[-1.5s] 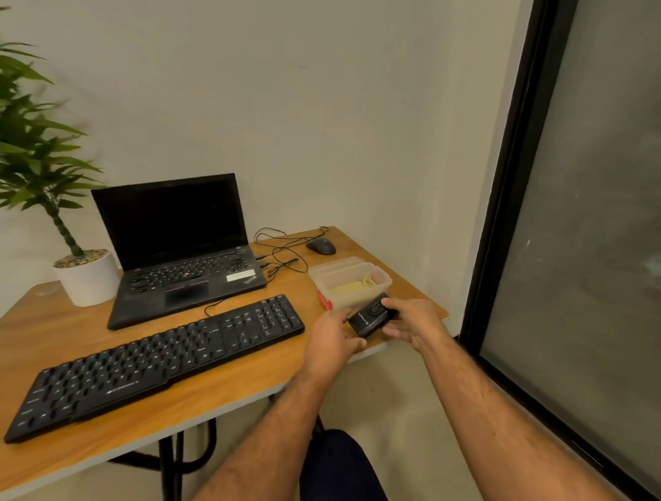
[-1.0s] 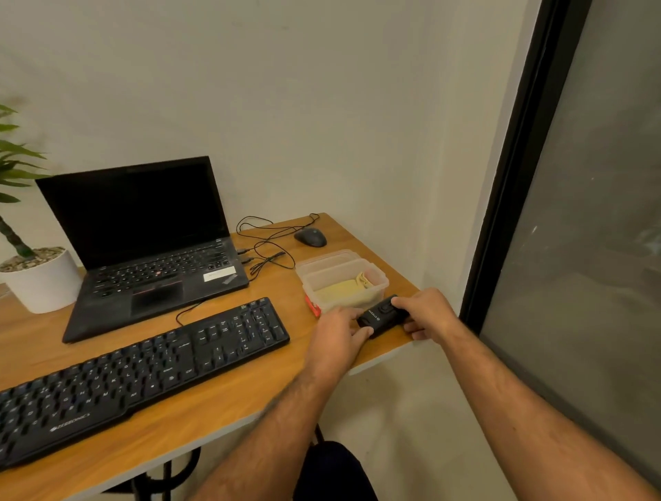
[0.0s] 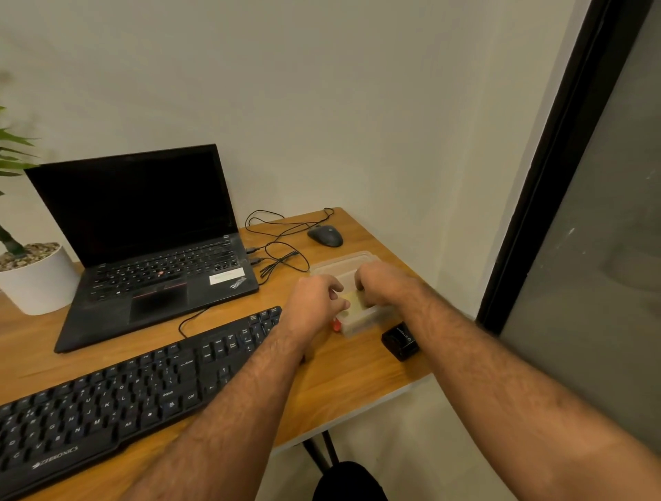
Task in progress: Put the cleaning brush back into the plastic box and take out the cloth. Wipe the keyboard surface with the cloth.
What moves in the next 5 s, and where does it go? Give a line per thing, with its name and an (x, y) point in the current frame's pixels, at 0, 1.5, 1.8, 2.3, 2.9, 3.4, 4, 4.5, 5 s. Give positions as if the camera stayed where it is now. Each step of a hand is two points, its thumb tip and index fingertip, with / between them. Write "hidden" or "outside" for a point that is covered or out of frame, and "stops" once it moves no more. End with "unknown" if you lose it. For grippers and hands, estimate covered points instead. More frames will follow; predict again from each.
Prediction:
yellow cloth: (354, 300) (247, 355) (283, 336) (252, 311) (233, 328) (235, 329) (251, 311) (258, 330) (264, 354)
left hand: (347, 299)/(340, 284) (237, 307)/(240, 328) (210, 334)/(213, 336) (235, 388)/(202, 341) (239, 384)/(201, 341) stops
right hand: (368, 298)/(358, 290) (227, 341)/(236, 316) (265, 309)/(272, 302) (254, 314)/(265, 315) (241, 335)/(232, 312) (241, 335)/(234, 312) (254, 313)/(255, 303) (265, 336)/(266, 313) (274, 361)/(274, 327)

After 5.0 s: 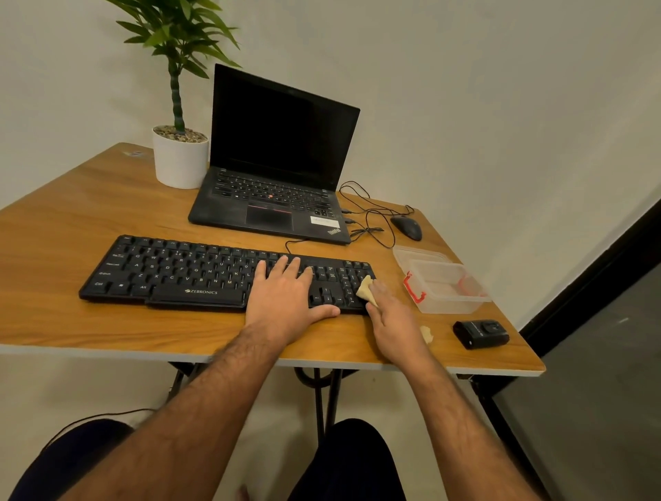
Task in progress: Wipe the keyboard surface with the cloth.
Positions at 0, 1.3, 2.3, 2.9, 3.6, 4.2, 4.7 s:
yellow cloth: (367, 290) (339, 269) (343, 287) (350, 299) (382, 319) (369, 314) (335, 258)
left hand: (341, 305)/(309, 262) (340, 306)/(309, 262) (339, 306)/(309, 262) (339, 305)/(310, 262) (340, 306)/(310, 262) (340, 306)/(310, 263) (316, 307)/(284, 258)
right hand: (368, 301)/(372, 275) (344, 277)/(338, 256) (349, 296)/(341, 272) (353, 311)/(344, 283) (357, 333)/(347, 300) (376, 317)/(357, 305) (338, 259)/(335, 251)

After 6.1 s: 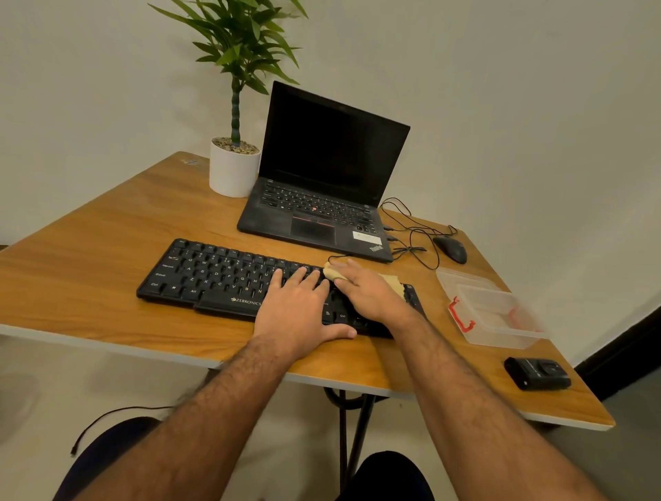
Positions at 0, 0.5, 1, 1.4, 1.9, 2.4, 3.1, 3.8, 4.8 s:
yellow cloth: (366, 278) (377, 285) (382, 289) (387, 295) (376, 301) (369, 287) (391, 313) (387, 317) (390, 338)
right hand: (335, 277)/(328, 262) (357, 291)/(346, 271) (355, 300)/(343, 279) (361, 310)/(348, 286) (385, 306)/(372, 300) (375, 296)/(370, 275) (363, 323)/(352, 297) (361, 333)/(346, 305) (382, 353)/(362, 328)

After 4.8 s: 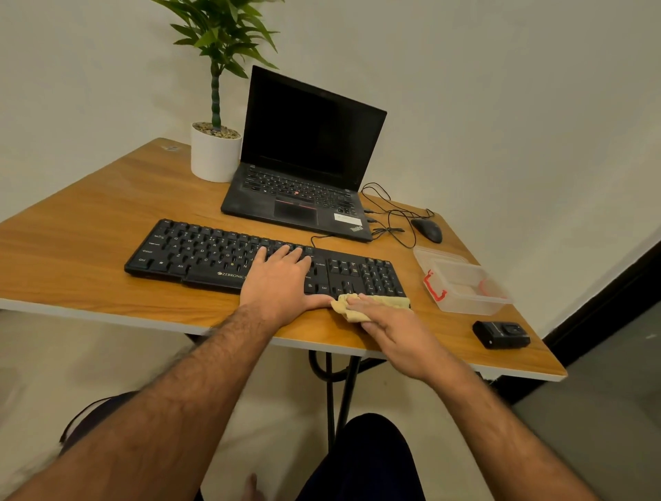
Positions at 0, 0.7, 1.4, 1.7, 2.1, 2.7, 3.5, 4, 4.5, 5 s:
yellow cloth: (369, 305) (351, 280) (328, 276) (331, 283) (348, 267) (333, 287) (366, 257) (300, 237) (305, 246) (303, 260)
left hand: (336, 296)/(309, 251) (338, 298)/(309, 252) (336, 295)/(309, 252) (337, 298)/(309, 253) (338, 298)/(310, 252) (337, 299)/(310, 253) (313, 294)/(285, 248) stops
right hand: (362, 317)/(343, 297) (358, 285)/(354, 270) (334, 280)/(329, 263) (338, 288)/(326, 271) (352, 269)/(346, 253) (345, 308)/(328, 270) (372, 242)/(364, 226) (308, 238)/(299, 235) (310, 255)/(301, 241) (316, 270)/(302, 251)

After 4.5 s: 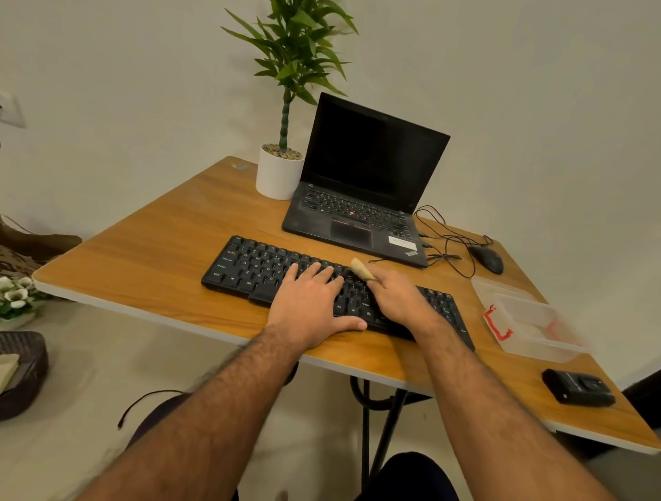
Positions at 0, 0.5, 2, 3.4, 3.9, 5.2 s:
yellow cloth: (362, 270) (359, 284) (365, 305) (381, 319) (394, 343) (349, 268)
left hand: (367, 320)/(341, 272) (367, 320)/(341, 272) (367, 321)/(342, 272) (367, 321)/(341, 270) (361, 321)/(340, 270) (351, 320)/(329, 268)
right hand: (367, 279)/(358, 264) (372, 295)/(359, 275) (381, 316)/(363, 292) (396, 342)/(370, 295) (409, 338)/(384, 319) (356, 278)/(349, 257)

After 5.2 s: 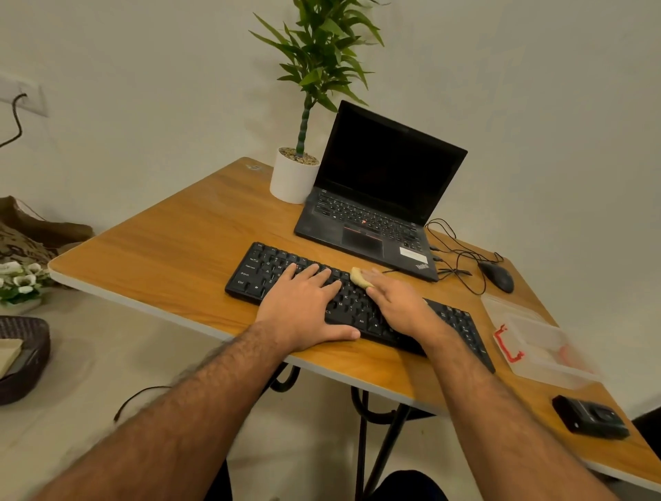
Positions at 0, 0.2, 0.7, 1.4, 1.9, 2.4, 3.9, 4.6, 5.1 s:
yellow cloth: (360, 278) (356, 279) (361, 287) (356, 298) (359, 302) (378, 315) (344, 272) (343, 286) (334, 294)
left hand: (360, 331)/(340, 277) (360, 332)/(340, 277) (361, 333)/(340, 277) (360, 333)/(340, 277) (359, 333)/(338, 278) (360, 334)/(338, 276) (339, 327)/(320, 268) stops
right hand: (367, 288)/(361, 266) (359, 289)/(354, 266) (371, 303)/(364, 276) (366, 314)/(358, 287) (367, 317)/(358, 289) (366, 330)/(356, 299) (351, 275)/(344, 265) (354, 297)/(346, 277) (340, 306)/(330, 283)

